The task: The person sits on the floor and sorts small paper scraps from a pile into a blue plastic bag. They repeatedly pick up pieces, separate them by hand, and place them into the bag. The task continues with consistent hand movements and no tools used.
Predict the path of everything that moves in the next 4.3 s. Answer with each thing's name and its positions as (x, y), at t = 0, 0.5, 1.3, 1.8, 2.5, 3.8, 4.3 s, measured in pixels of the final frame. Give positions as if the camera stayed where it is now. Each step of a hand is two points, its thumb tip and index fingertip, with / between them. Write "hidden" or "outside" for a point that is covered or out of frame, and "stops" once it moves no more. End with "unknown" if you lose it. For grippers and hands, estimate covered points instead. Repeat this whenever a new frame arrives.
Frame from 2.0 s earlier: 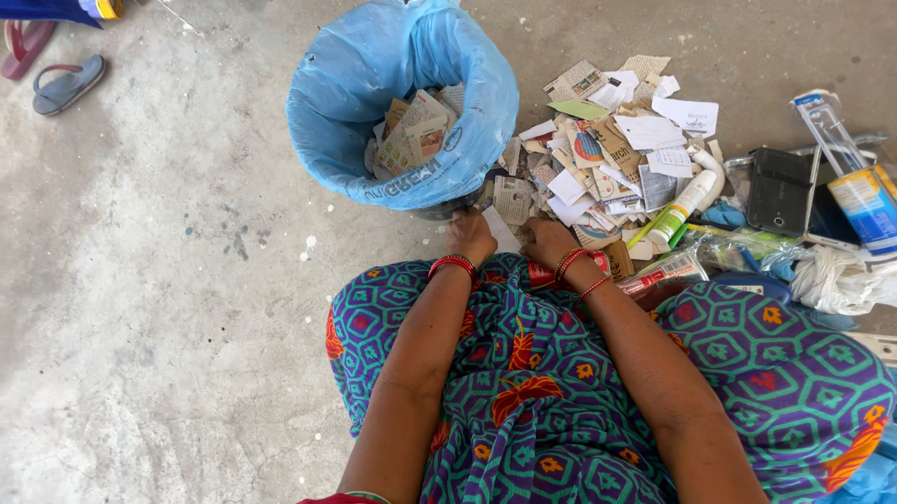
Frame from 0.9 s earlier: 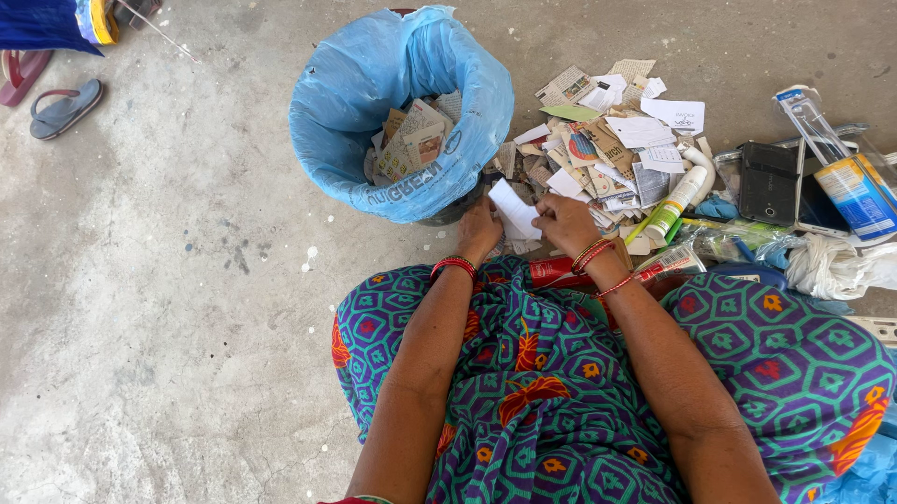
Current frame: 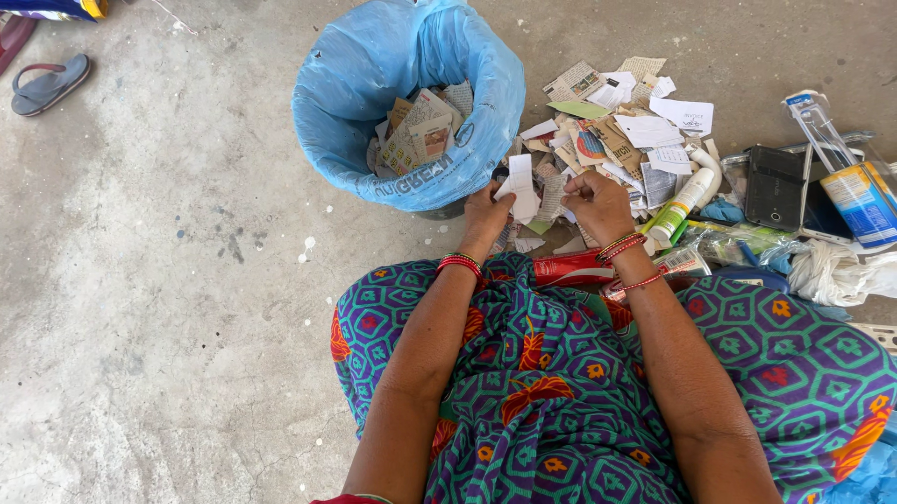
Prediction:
bunch of white and newsprint scraps: (520, 188) (537, 186) (568, 169) (366, 77) (380, 112) hidden hidden
left hand: (513, 195)/(508, 191) (529, 187)/(533, 190) (538, 191)/(540, 171) (366, 129)/(338, 99) (376, 133)/(354, 109) (521, 247)/(528, 233) (502, 241)/(490, 215)
right hand: (564, 200)/(569, 192) (529, 208)/(544, 179) (563, 189)/(563, 170) (383, 90)/(377, 63) (426, 127)/(421, 109) (563, 252)/(567, 245) (566, 247)/(565, 244)

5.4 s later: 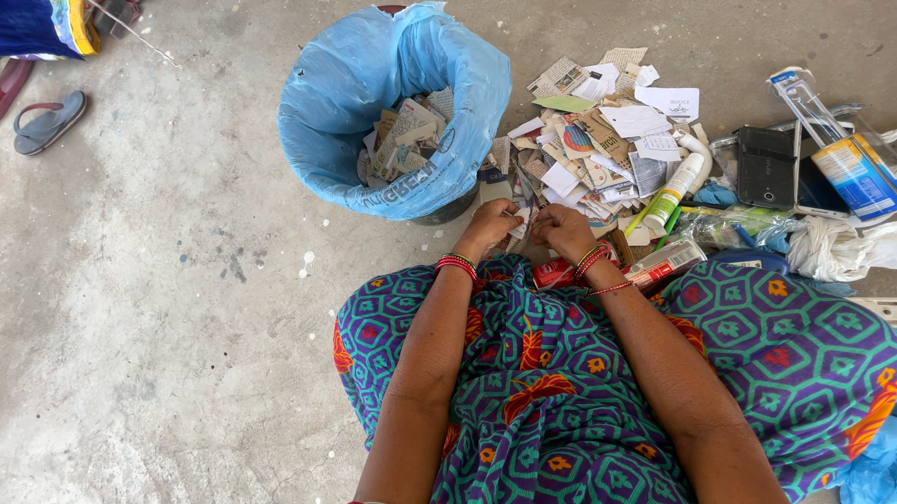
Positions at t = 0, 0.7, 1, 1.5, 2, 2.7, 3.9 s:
bunch of colourful printed paper scraps: (526, 217) (545, 199) (582, 166) (526, 179) (524, 184) (524, 178) (542, 189)
left hand: (523, 219)/(519, 218) (504, 215)/(490, 195) (530, 194)/(500, 189) (521, 191)/(523, 192) (518, 191)/(513, 191) (519, 186)/(512, 183) (532, 199)/(525, 181)
right hand: (535, 232)/(535, 221) (560, 217)/(558, 210) (588, 180)/(594, 172) (538, 216)/(530, 194) (556, 186)/(566, 165) (630, 143)/(630, 137) (580, 187)/(594, 164)

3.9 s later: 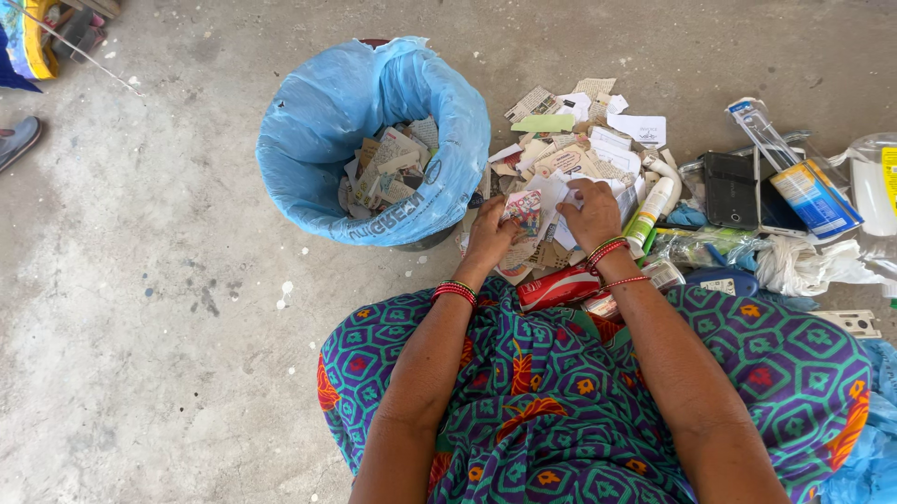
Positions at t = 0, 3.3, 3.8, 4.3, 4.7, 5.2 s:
bunch of colourful printed paper scraps: (524, 207) (391, 164) stops
newspaper clipping bunched with white paper: hidden hidden hidden (398, 239) (524, 224) (524, 226)
left hand: (515, 218)/(508, 200) (392, 438)/(429, 379) (384, 461)/(420, 384) (462, 385)/(471, 315) (520, 212)/(510, 198) (514, 229)/(498, 221)

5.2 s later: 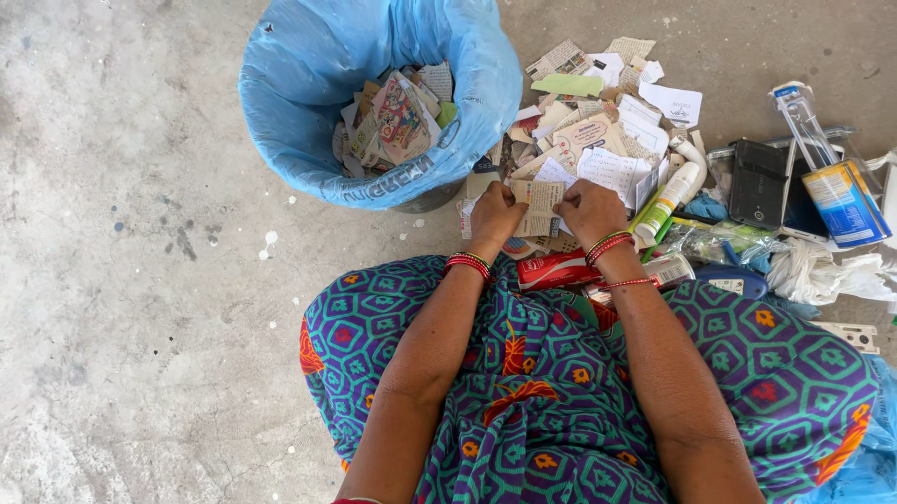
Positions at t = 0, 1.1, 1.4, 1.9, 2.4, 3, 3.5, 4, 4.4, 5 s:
newspaper clipping bunched with white paper: (537, 204) (534, 202) (535, 194) (528, 182) (566, 154) (358, 92) (391, 133) stops
brown cardboard piece with black lettering: hidden hidden hidden (536, 229) (536, 229) (536, 229) (536, 229) (537, 220) (528, 217) (531, 206)
left hand: (525, 207)/(509, 196) (524, 191)/(530, 187) (524, 185)/(532, 182) (518, 178)/(518, 170) (534, 167)/(518, 124) (371, 135)/(339, 95) (375, 131)/(349, 95) (516, 193)/(511, 171) (514, 212)/(502, 189) (513, 205)/(503, 176)
right hand: (557, 206)/(568, 203) (569, 198)/(581, 187) (576, 184)/(580, 187) (573, 170)/(569, 169) (577, 152)/(579, 140) (375, 101)/(385, 85) (439, 108)/(427, 73) (561, 215)/(562, 203) stops

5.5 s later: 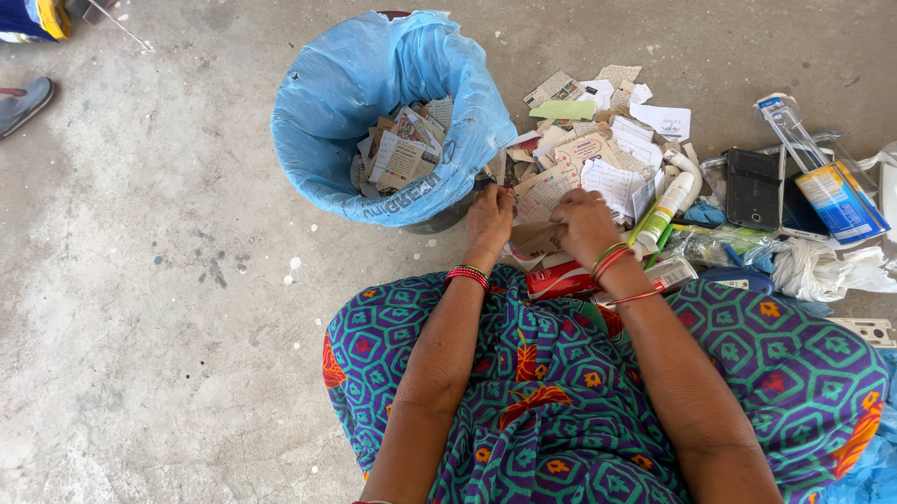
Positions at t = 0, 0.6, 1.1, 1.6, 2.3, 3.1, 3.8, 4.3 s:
brown cardboard piece with black lettering: (535, 235) (538, 237) (543, 236) (571, 223) (408, 132) (373, 167) stops
stack of printed text and grey paper scraps: hidden hidden hidden hidden (506, 223) (506, 223) (540, 210) (552, 199)
left hand: (511, 191)/(506, 198) (528, 215)/(518, 211) (526, 217)/(524, 202) (529, 203)/(526, 166) (326, 163)/(295, 137) (373, 164)/(347, 139) (544, 239)/(525, 213) (532, 202)/(522, 191)
right hand: (560, 231)/(558, 221) (562, 234)/(557, 220) (559, 224)/(563, 197) (581, 208)/(586, 196) (398, 114)/(401, 87) (527, 198)/(525, 172) (565, 216)/(567, 207) (571, 200)/(573, 197)

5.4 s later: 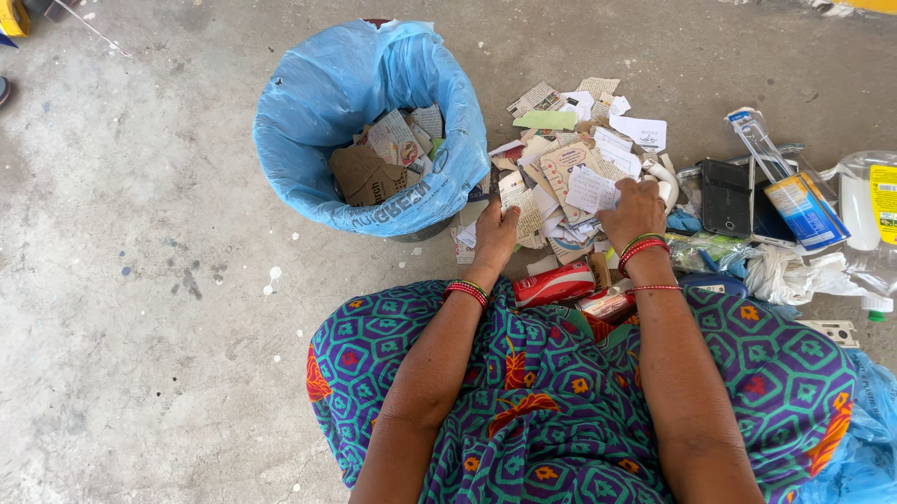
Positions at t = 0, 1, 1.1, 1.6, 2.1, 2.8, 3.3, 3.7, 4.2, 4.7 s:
stack of printed text and grey paper scraps: (521, 207) (516, 201) (522, 203) (546, 203) (365, 109) (377, 155) (383, 183) stops
white lined notepaper scrap: (591, 190) (599, 192) (599, 192) (599, 192) (599, 192) (599, 192) (599, 192) (599, 192) (581, 220) (557, 243)
white paper slip: hidden hidden hidden hidden hidden hidden (625, 155) (621, 151) (621, 161) (558, 198)
left hand: (516, 208)/(513, 206) (510, 205)/(512, 197) (514, 207)/(519, 197) (517, 207)/(524, 184) (326, 164)/(257, 136) (351, 161)/(314, 130) (553, 225)/(557, 199) (560, 250)/(563, 225) (557, 237)/(549, 208) (539, 233)/(531, 218)
right hand: (606, 212)/(620, 187) (516, 233)/(531, 202) (528, 214)/(551, 184) (529, 214)/(528, 186) (376, 126)/(386, 113) (421, 144)/(415, 109) (662, 179)/(675, 160) (616, 177)/(630, 159) (601, 191)/(604, 184) (582, 200)/(579, 187)

